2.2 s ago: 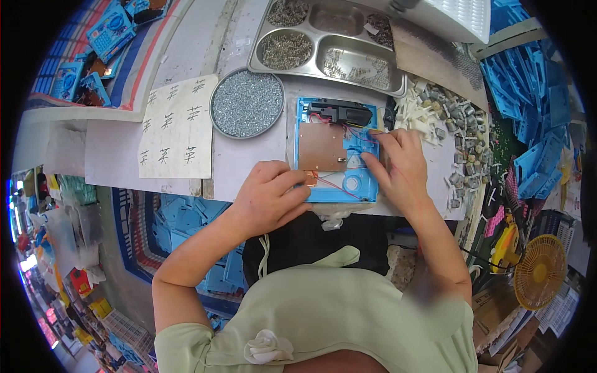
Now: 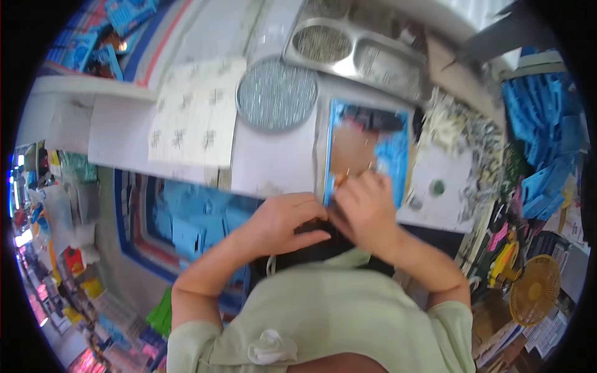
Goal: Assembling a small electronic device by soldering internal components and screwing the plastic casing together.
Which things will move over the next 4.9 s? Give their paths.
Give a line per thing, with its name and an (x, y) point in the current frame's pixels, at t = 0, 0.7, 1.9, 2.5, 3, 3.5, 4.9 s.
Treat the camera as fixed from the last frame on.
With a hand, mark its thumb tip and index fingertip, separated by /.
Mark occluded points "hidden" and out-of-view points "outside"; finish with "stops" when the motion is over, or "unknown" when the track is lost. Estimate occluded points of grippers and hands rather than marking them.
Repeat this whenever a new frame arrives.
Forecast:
white plastic plunger part: hidden hidden hidden (451, 181) (434, 207) (409, 213) (434, 208)
left hand: (322, 237)/(323, 225) (331, 215)/(334, 207) (320, 216)/(327, 203) (392, 67)/(389, 62) (380, 195)/(390, 183) (378, 203)/(383, 205) (370, 179)/(375, 175)
right hand: (334, 209)/(341, 193) outside (430, 160)/(431, 153) (454, 181)/(459, 168) (425, 216)/(438, 197) (404, 223)/(411, 204) (425, 219)/(435, 199)

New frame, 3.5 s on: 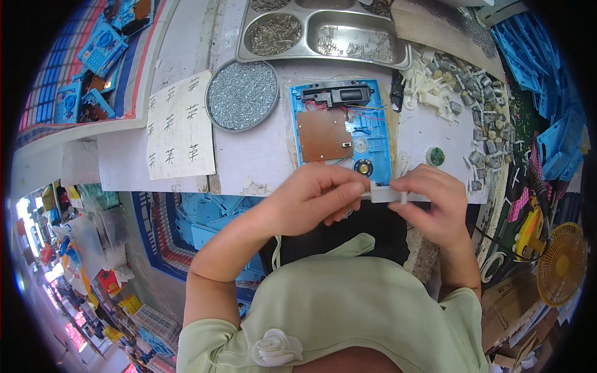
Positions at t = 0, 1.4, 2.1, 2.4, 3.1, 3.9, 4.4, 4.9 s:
white plastic plunger part: (387, 193) (425, 182) (426, 179) (415, 160) (369, 146) stops
small silver motor: hidden hidden hidden hidden hidden (475, 139) (450, 150) (470, 167)
left hand: (358, 184)/(368, 185) (354, 159)/(359, 153) (371, 160)/(365, 155) (362, 146)/(358, 142) (350, 140)/(341, 136) (366, 170)/(372, 151) (449, 153)/(448, 150) (469, 44)/(458, 35)
right hand: (395, 202)/(397, 180) (424, 195)/(432, 170) (425, 191)/(432, 167) (416, 173)/(422, 152) (379, 159)/(378, 139) (469, 137)/(478, 137) (444, 160)/(459, 144) (480, 178)/(483, 175)

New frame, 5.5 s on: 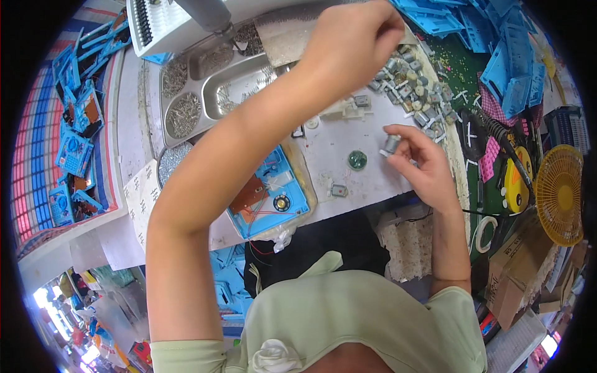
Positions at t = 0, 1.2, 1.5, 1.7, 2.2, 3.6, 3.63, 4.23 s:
small silver motor: (391, 145) (306, 205) (305, 211) (301, 214) (293, 217) (283, 155) (283, 154) hidden
left hand: (391, 34)/(388, 27) (299, 227)/(286, 205) (295, 226)/(282, 210) (286, 223)/(278, 218) (284, 227)/(274, 220) (253, 208)/(249, 196) (254, 208)/(249, 196) (249, 206)/(241, 193)
right hand: (393, 160)/(388, 136) (306, 222)/(292, 190) (305, 223)/(291, 196) (307, 222)/(291, 205) (302, 224)/(285, 221) (289, 157)/(284, 146) (289, 157)/(285, 147) (252, 168)/(244, 165)

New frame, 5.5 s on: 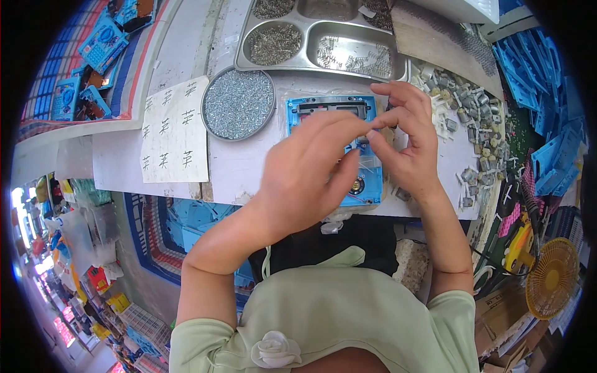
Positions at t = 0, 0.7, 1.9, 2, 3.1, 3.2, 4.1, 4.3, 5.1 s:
black-handled soldering iron: (532, 199) (532, 199) (438, 176) (438, 174) (428, 175) (430, 176) (434, 179) (432, 180) (429, 183)
left hand: (351, 151)/(357, 124) (353, 133)/(351, 127) (354, 138)/(357, 130) (354, 138)/(357, 130) (357, 136)/(358, 131) (357, 135)/(358, 130) (357, 147)/(358, 141) stops
right hand: (373, 133)/(376, 128) (504, 205)/(510, 205) (422, 192)/(429, 179) (420, 190)/(428, 178) (405, 193)/(418, 183) (407, 194)/(419, 183) (415, 196)/(427, 184) (412, 197)/(422, 186) (409, 199)/(420, 187)

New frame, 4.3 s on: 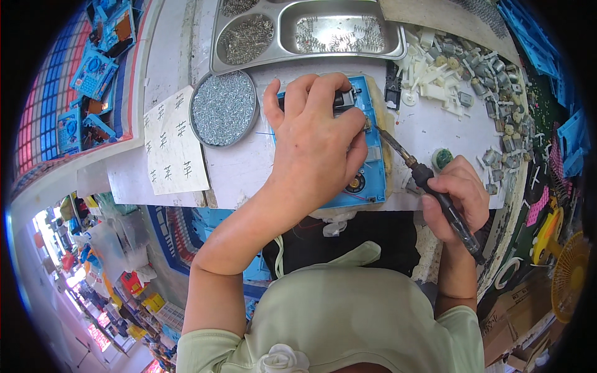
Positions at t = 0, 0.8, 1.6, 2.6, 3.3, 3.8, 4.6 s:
black-handled soldering iron: (431, 185) (427, 188) (439, 189) (433, 144) (340, 103) (334, 101) (389, 168)
left hand: (354, 138)/(353, 131) (354, 136)/(352, 131) (355, 138)/(351, 131) (325, 126)/(324, 118) (327, 130)/(325, 124) (323, 126)/(323, 121) (318, 120)/(312, 117)
right hand: (422, 192)/(433, 179) (418, 195)/(430, 181) (429, 197)/(443, 185) (412, 171)/(427, 136) (337, 121)/(311, 74) (335, 128)/(315, 77) (384, 175)/(389, 154)

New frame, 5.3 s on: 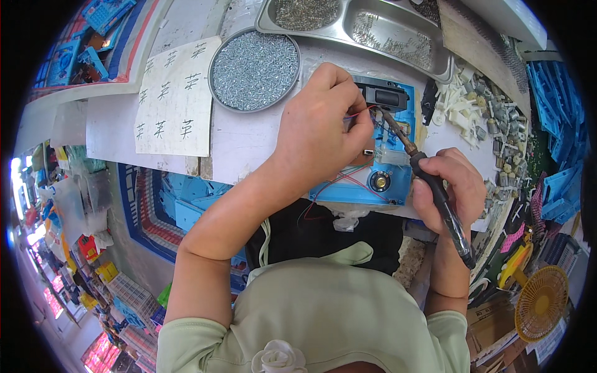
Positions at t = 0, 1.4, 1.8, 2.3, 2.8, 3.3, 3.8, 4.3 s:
black-handled soldering iron: (427, 173) (437, 178) (432, 167) (431, 164) (440, 170) (458, 186) (476, 185) (417, 136)
left hand: (360, 111)/(355, 107) (360, 111)/(354, 107) (363, 115)/(354, 110) (360, 112)/(355, 107) (361, 113)/(356, 107) (358, 111)/(353, 107) (384, 159)/(391, 153) (381, 150)/(377, 145)
right hand: (413, 177)/(425, 161) (424, 185)/(436, 168) (421, 171)/(426, 155) (419, 169)/(425, 152) (430, 179)/(439, 160) (447, 193)/(462, 174) (458, 193)/(479, 169) (399, 150)/(413, 111)

